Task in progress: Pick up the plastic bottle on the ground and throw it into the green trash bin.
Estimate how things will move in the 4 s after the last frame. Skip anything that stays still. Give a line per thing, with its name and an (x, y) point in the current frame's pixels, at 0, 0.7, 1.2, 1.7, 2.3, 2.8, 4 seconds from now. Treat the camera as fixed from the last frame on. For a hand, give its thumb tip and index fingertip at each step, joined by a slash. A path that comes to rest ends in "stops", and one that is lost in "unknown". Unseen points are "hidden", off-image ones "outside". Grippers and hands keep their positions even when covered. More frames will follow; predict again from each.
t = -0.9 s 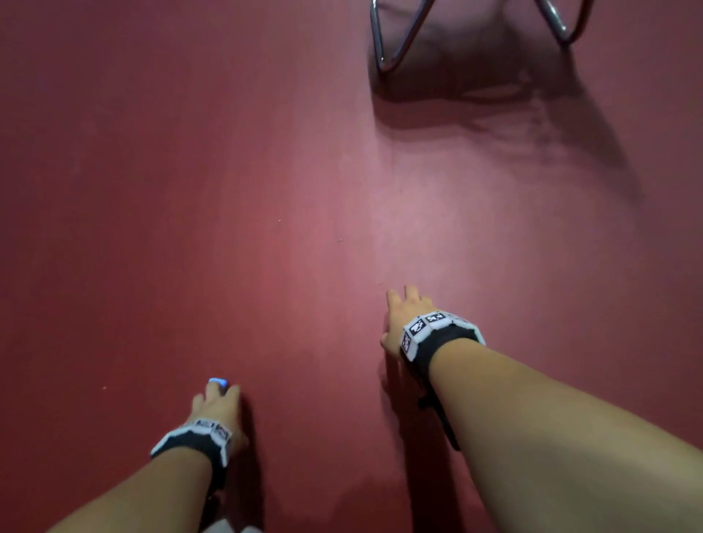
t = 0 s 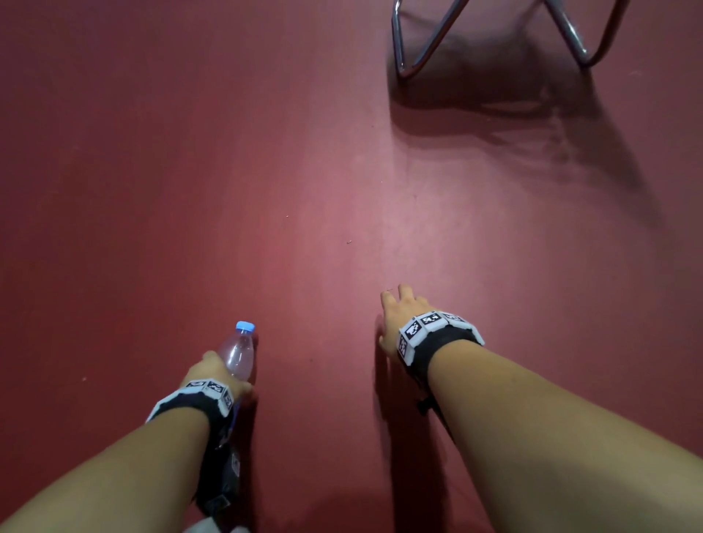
clear plastic bottle with blue cap: (232, 371) (484, 301) outside (525, 215) hidden hidden hidden
left hand: (250, 394)/(217, 369) (473, 318)/(471, 288) outside (523, 245)/(506, 206) unknown
right hand: (386, 333)/(388, 301) (570, 347)/(601, 293) outside outside unknown

